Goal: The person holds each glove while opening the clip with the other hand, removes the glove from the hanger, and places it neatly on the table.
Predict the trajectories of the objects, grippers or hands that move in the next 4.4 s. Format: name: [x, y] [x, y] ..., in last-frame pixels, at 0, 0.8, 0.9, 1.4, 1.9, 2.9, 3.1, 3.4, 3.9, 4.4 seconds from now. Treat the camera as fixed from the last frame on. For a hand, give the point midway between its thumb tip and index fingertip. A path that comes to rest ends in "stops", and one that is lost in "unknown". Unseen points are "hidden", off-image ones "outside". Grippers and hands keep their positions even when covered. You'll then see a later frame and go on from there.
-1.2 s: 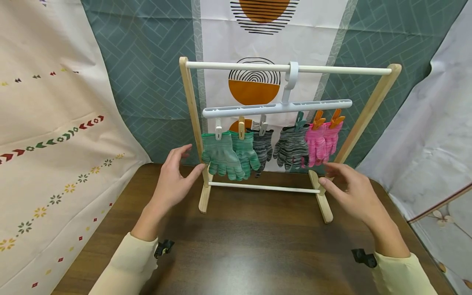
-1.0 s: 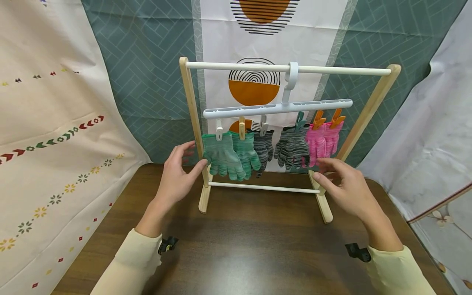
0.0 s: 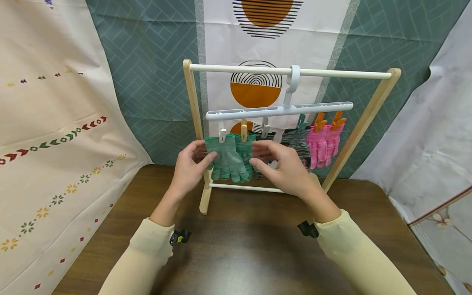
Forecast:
green knit glove: [226, 158] [225, 166] [225, 167] [226, 171] [227, 172] [220, 176] [214, 177] [204, 176] [188, 175] [174, 175]
left hand: [211, 149] [215, 154] [216, 155] [217, 159] [218, 161] [212, 168] [207, 168] [196, 167] [181, 165] [167, 164]
right hand: [250, 154] [224, 139] stops

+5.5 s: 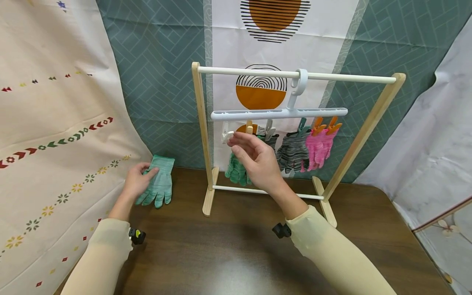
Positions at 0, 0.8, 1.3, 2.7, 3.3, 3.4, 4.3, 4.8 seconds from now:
green knit glove: [159, 180] [161, 184] [160, 187] [164, 192] stops
green knit glove: [237, 168] [237, 168] [237, 168] [237, 168] [237, 168] [237, 168] [237, 168] [250, 157]
left hand: [153, 167] [154, 170] [156, 173] [161, 161] [185, 156] [191, 156] [234, 144] [238, 148]
right hand: [230, 141] [239, 154] [247, 162] [267, 157] [271, 152] [271, 151] [265, 145] [260, 142]

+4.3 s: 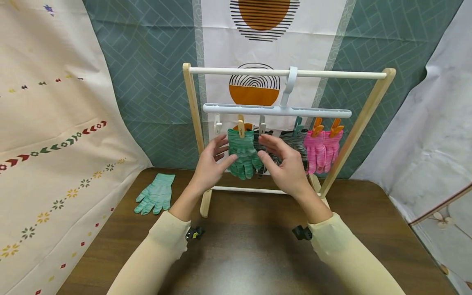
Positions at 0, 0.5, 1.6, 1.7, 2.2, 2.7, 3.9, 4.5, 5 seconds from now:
green knit glove: [243, 153] [241, 157] [243, 171] [244, 172] [245, 172] [246, 172] [243, 173] [235, 177] [225, 178]
left hand: [229, 144] [233, 148] [241, 162] [242, 162] [242, 164] [241, 164] [239, 167] [231, 171] [219, 171]
right hand: [258, 144] [253, 142] [245, 133] [244, 133] [246, 134] [245, 134] [245, 133] stops

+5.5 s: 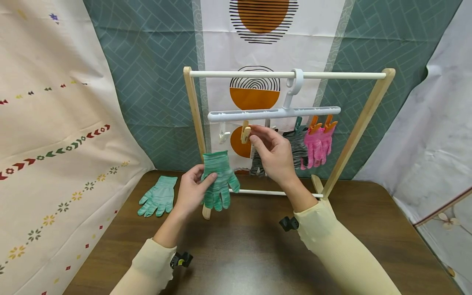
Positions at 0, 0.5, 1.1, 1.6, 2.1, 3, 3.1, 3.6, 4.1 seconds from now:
green knit glove: [218, 179] hidden hidden [187, 180] [183, 187] [187, 191] [188, 190] [189, 194] [186, 201]
left hand: [213, 172] [203, 171] [192, 171] [183, 170] [179, 172] [185, 177] [185, 178] [185, 181] [183, 182]
right hand: [249, 133] [252, 138] [257, 144] [264, 151] [270, 156] [280, 161] stops

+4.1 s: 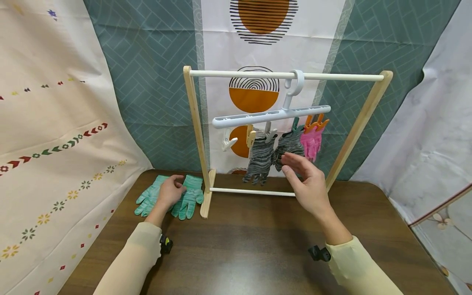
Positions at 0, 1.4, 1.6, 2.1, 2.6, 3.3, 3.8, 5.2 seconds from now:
left hand: [181, 182] [177, 178] [177, 176] [187, 172] [203, 169] [229, 160] [241, 150] [255, 153]
right hand: [282, 161] [287, 153] [286, 152] [282, 149] [279, 143] [272, 134] [267, 129] [262, 126]

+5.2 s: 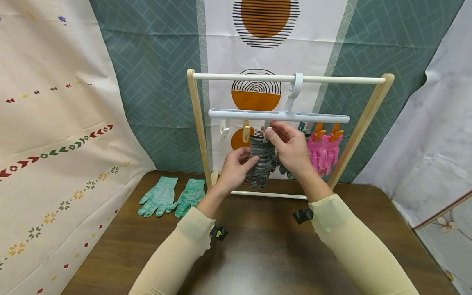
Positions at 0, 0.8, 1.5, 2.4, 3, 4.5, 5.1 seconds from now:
gray striped knit glove: [262, 161] [260, 165] [257, 168] [253, 172] [244, 176] [192, 191] [170, 202]
left hand: [257, 155] [255, 159] [253, 162] [248, 167] [238, 169] [186, 182] [163, 191]

